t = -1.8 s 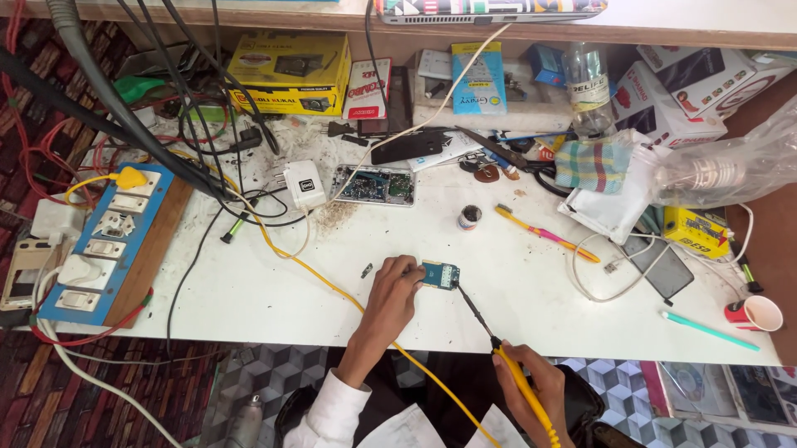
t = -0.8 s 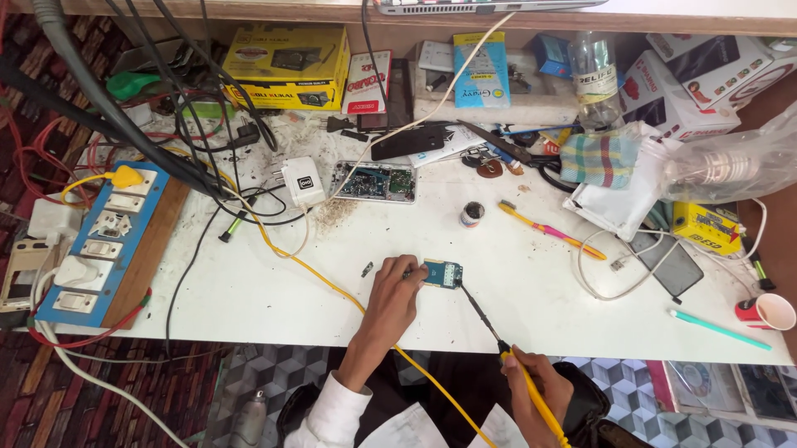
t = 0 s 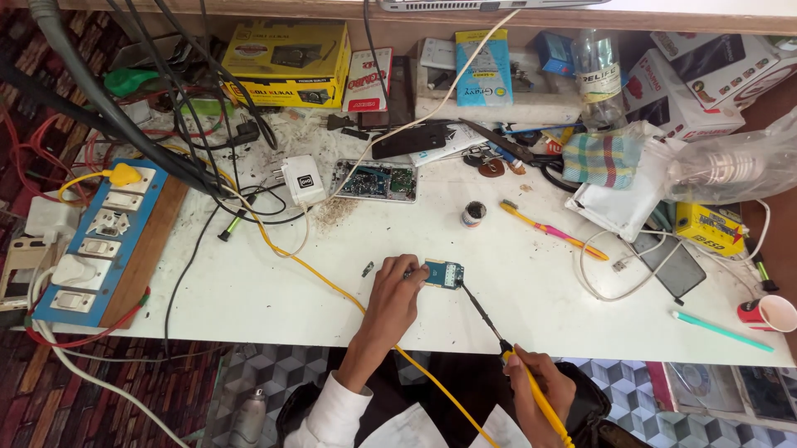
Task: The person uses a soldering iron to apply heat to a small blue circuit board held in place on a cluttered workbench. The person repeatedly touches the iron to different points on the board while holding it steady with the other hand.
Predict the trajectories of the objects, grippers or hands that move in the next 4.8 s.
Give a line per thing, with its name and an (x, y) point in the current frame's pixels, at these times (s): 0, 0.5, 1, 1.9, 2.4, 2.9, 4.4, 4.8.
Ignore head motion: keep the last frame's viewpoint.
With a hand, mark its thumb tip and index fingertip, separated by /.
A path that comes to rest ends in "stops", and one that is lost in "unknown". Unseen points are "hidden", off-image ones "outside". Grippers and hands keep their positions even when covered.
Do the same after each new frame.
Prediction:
yellow soldering iron: (518, 366) (509, 365) (503, 368) (521, 358) (530, 353) (516, 354) (493, 348) (486, 347)
left hand: (418, 286)/(427, 271) (419, 286)/(427, 272) (417, 286)/(427, 272) (420, 286)/(426, 272) (419, 286)/(425, 277) (419, 286)/(425, 277) (439, 313)/(432, 300) (437, 314)/(432, 303)
right hand: (515, 356)/(514, 352) (499, 356)/(504, 355) (495, 359)/(503, 357) (515, 348)/(513, 344) (527, 339)/(516, 346) (507, 348)/(509, 343) (487, 331)/(491, 339) (476, 335)/(480, 328)

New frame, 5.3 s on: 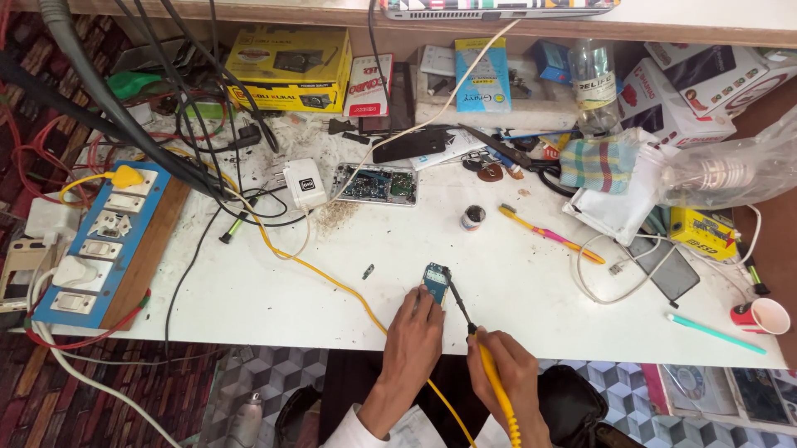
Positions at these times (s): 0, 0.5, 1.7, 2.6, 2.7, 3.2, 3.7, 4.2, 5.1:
yellow soldering iron: (483, 351) (483, 350) (464, 357) (483, 355) (479, 354) (465, 360) (473, 357) (477, 357) (496, 355)
right hand: (473, 340)/(478, 332) (477, 335)/(479, 341) (455, 344)/(460, 340) (484, 341)/(477, 348) (477, 342)/(477, 341) (459, 349)/(464, 344) (467, 344)/(471, 345) (474, 343)/(476, 346) (495, 339)/(491, 344)

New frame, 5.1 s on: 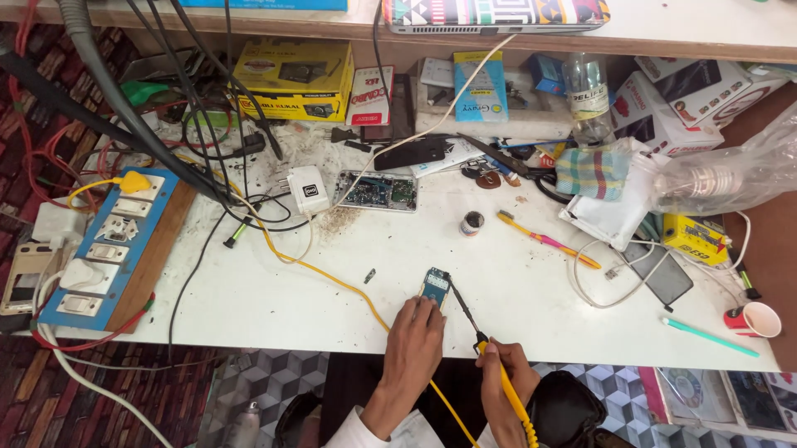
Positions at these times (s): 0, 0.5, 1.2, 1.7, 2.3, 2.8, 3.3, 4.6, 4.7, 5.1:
yellow soldering iron: (493, 358) (482, 359) (494, 359) (485, 360) (469, 361) (475, 361) (485, 357) (492, 353) (501, 352) (509, 357)
left hand: (442, 323)/(434, 305) (429, 329)/(432, 307) (430, 328)/(434, 308) (428, 330)/(433, 308) (430, 332)/(434, 310) (430, 331)/(434, 309) (431, 329)/(434, 309) (429, 329)/(434, 309) (429, 329)/(433, 309) (417, 330)/(424, 302)
right hand: (492, 343)/(489, 348) (482, 347)/(480, 350) (494, 347)/(493, 348) (485, 349)/(485, 348) (462, 350)/(468, 347) (466, 347)/(472, 346) (484, 342)/(482, 344) (489, 338)/(484, 343) (499, 335)/(491, 342) (508, 341)/(499, 345)

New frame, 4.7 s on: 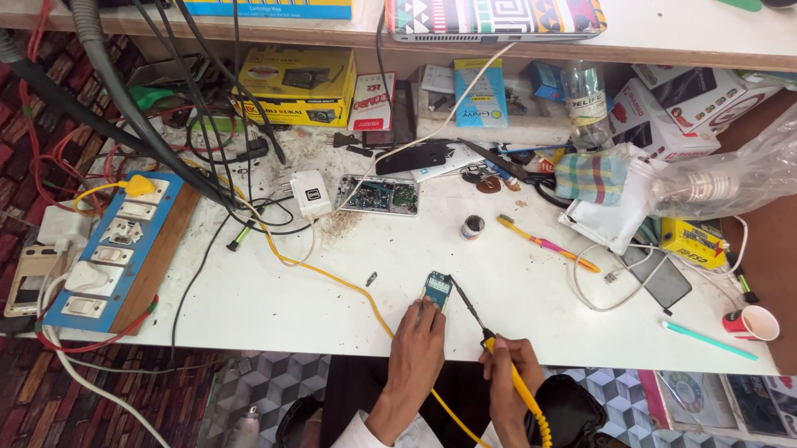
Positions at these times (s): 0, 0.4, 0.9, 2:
yellow soldering iron: (502, 356) (510, 362) (516, 379) (511, 374)
left hand: (430, 333)/(435, 313) (418, 334)/(426, 306) (410, 328)/(423, 302) (409, 327)/(423, 299)
right hand: (500, 339)/(492, 346) (508, 346)/(500, 350) (513, 363)/(506, 364) (506, 362)/(502, 362)

